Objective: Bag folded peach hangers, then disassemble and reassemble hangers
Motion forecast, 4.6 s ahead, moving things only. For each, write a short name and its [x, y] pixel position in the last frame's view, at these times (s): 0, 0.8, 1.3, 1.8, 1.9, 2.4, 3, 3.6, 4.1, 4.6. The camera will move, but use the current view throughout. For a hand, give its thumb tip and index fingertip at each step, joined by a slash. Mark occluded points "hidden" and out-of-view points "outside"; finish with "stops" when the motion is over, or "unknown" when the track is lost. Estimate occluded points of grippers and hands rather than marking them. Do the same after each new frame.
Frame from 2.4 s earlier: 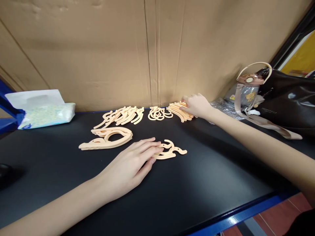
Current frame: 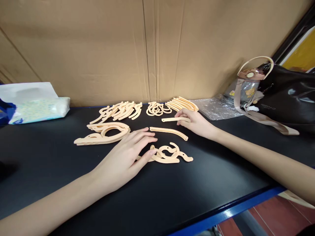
peach hanger hook: [173, 151] [173, 151] [173, 153] [169, 146] [167, 146] [162, 140] [162, 129] [164, 129] [172, 121] [173, 116]
peach curved hanger inner arm: [175, 119] [168, 127] [168, 127] [162, 129] stops
peach notched hanger end piece: [159, 151] [159, 151] [159, 151] [159, 151] [159, 151] [159, 151] [159, 151] [159, 151] [159, 151] [162, 171]
peach notched hanger end piece: [174, 158] [174, 158] [174, 158] [174, 158] [174, 158] [174, 158] [174, 158] [174, 158] [174, 158] [181, 182]
left hand: [156, 151]/[158, 141] [158, 158]/[164, 159] [154, 152]/[154, 153] [154, 144]/[148, 151] [151, 140]/[147, 148] [151, 139]/[153, 142] [151, 138]/[153, 131] [160, 153]/[154, 154] [159, 155]/[162, 148] [163, 174]/[170, 158]
right hand: [179, 122]/[177, 119] [166, 133]/[165, 126] [169, 132]/[166, 127] [172, 127]/[166, 126] [168, 144]/[163, 130] [166, 139]/[166, 138] [169, 131]/[167, 128] [161, 167]/[157, 141] [165, 143]/[168, 132] [171, 129]/[169, 117]

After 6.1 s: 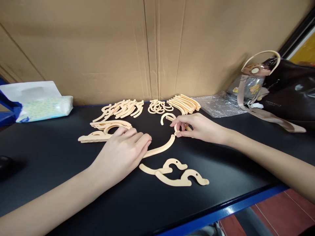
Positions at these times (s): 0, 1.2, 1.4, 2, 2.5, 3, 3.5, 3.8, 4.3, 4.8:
peach hanger hook: [172, 119] [160, 133] [160, 134] [163, 133] [163, 129] [162, 128] [155, 125] [153, 125] [156, 130] [157, 130]
peach curved hanger inner arm: [159, 150] [145, 155] [145, 155] [147, 155] [146, 157] [140, 152] [135, 157] [132, 158] [134, 160] [133, 161]
peach curved hanger inner arm: [180, 123] [180, 123] [180, 123] [180, 123] [180, 123] [180, 123] [181, 127] [176, 142] [172, 149] [172, 150]
left hand: [149, 141]/[148, 143] [161, 153]/[163, 151] [162, 153]/[163, 151] [162, 153]/[161, 156] [162, 153]/[161, 153] [159, 145]/[158, 142] [153, 144]/[150, 145] [154, 143]/[154, 141] [157, 139]/[157, 151] [156, 141]/[158, 151]
right hand: [176, 134]/[172, 130] [166, 144]/[167, 143] [165, 144]/[166, 144] [167, 151]/[166, 146] [165, 152]/[168, 146] [172, 138]/[167, 136] [188, 133]/[181, 136] [176, 146]/[178, 146] [167, 154]/[172, 154] [168, 159]/[172, 154]

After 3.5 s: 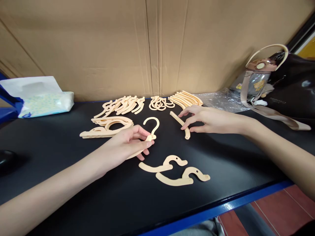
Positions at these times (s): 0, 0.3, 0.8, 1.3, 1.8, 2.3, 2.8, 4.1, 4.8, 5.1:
peach hanger hook: [156, 121] [155, 120] [158, 125] [158, 125] [160, 128] [160, 128] [161, 125] [179, 111] stops
peach curved hanger inner arm: [136, 152] [134, 154] [135, 155] [134, 157] [132, 158] [132, 159] [134, 162] [171, 132] [170, 136] [170, 136]
peach curved hanger inner arm: [183, 123] [177, 138] [173, 145] [173, 147] [172, 148] [172, 148] [173, 148] [194, 123] [205, 123] [205, 123]
left hand: [154, 140]/[152, 141] [155, 139]/[155, 137] [158, 135]/[158, 147] [157, 137]/[159, 147] [158, 141]/[162, 150] [159, 142]/[162, 150] [161, 145]/[160, 153] [164, 150]/[166, 137] [164, 165]/[157, 165] [164, 163]/[157, 165]
right hand: [189, 130]/[183, 133] [178, 142]/[179, 142] [169, 150]/[173, 150] [169, 155]/[173, 150] [168, 156]/[168, 151] [168, 156]/[168, 150] [168, 156]/[168, 152] [189, 124]/[199, 124] [184, 140]/[178, 144] [183, 139]/[178, 147]

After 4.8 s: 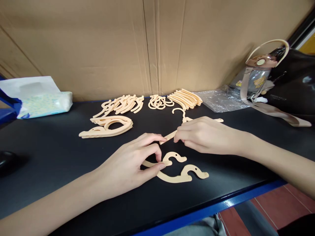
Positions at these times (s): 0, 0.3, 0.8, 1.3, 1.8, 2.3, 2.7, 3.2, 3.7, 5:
peach notched hanger end piece: [164, 161] [163, 161] [161, 158] [156, 147] [154, 149] [158, 166] [156, 151] [146, 143] [146, 145] [146, 147]
left hand: [163, 163]/[157, 164] [163, 161]/[156, 163] [161, 157]/[158, 163] [157, 148]/[155, 150] [149, 144]/[155, 147] [165, 161]/[156, 165] [159, 152]/[149, 160] [159, 148]/[141, 151] [159, 147]/[141, 153] [158, 148]/[141, 154]
right hand: [183, 138]/[178, 143] [183, 138]/[178, 145] [181, 140]/[171, 143] [175, 153]/[177, 150] [174, 146]/[179, 151] [168, 166]/[171, 167] [172, 148]/[167, 149] [171, 142]/[171, 141] [170, 144]/[170, 142] [170, 145]/[170, 144]

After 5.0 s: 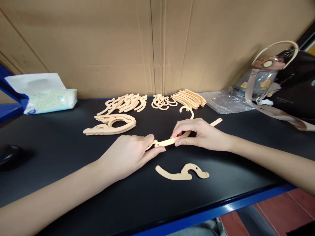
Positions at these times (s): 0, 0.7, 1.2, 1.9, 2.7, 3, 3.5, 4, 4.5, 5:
peach hanger hook: [189, 109] [189, 114] [184, 117] [185, 115] [190, 117] [180, 118] [171, 130] [171, 130] [164, 140] [160, 138]
peach curved hanger inner arm: [173, 140] [172, 141] [175, 148] [177, 140] [188, 150] [172, 143] [165, 144] [158, 133] [160, 129] [174, 136]
peach curved hanger inner arm: [212, 125] [212, 125] [211, 123] [198, 127] [204, 130] [198, 133] [189, 138] [182, 146] [175, 148] [172, 148]
peach notched hanger end piece: [150, 146] [149, 152] [148, 157] [142, 136] [160, 146] [159, 138] [164, 131] [170, 124] [168, 132] hidden
peach notched hanger end piece: [183, 174] [183, 174] [183, 174] [183, 174] [183, 174] [183, 174] [183, 174] [183, 174] [196, 173] [202, 154]
left hand: [162, 147]/[144, 153] [162, 146]/[143, 155] [164, 156]/[150, 156] [159, 147]/[159, 150] [167, 156]/[161, 141] [160, 149]/[167, 139] [148, 138]/[161, 135] [162, 149]/[168, 144] [153, 140]/[155, 141] [170, 152]/[174, 143]
right hand: [174, 145]/[174, 144] [173, 145]/[173, 144] [180, 149]/[177, 141] unknown

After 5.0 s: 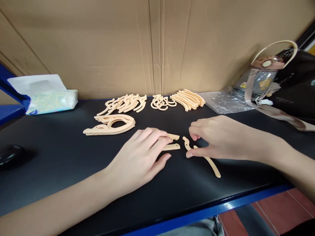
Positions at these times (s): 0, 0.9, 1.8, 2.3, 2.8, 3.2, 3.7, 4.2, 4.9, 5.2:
peach hanger hook: [157, 138] [149, 133] [148, 133] [153, 132] [157, 132] [161, 131] [159, 131] [161, 133] [163, 134] [164, 133]
peach curved hanger inner arm: [171, 136] [156, 130] [154, 130] [155, 129] [155, 130] [156, 128] [152, 126] [149, 125] [148, 122] [147, 122]
peach curved hanger inner arm: [169, 147] [175, 147] [175, 148] [175, 149] [177, 150] [180, 148] [175, 150] [175, 152] [176, 156] [176, 155]
peach notched hanger end piece: hidden hidden hidden [170, 133] [173, 134] [169, 129] [163, 124] [160, 121] [155, 117] [154, 116]
peach notched hanger end piece: [199, 153] [201, 152] [201, 156] [201, 159] [202, 154] [202, 147] [202, 151] [200, 152] [202, 156] [202, 155]
left hand: [167, 151]/[171, 143] [177, 148]/[184, 141] [178, 148]/[186, 144] [178, 150]/[181, 149] [178, 151]/[183, 147] [176, 152]/[186, 149] [182, 155]/[185, 147] [183, 156]/[187, 151] [184, 159]/[187, 158] [185, 160]/[187, 158]
right hand: [188, 152]/[198, 144] [204, 153]/[202, 154] [202, 160]/[200, 158] [201, 166]/[198, 163] [193, 160]/[196, 161] [196, 156]/[200, 154] [197, 162]/[199, 158] [195, 165]/[199, 159] [196, 169]/[201, 163] [197, 167]/[201, 164]

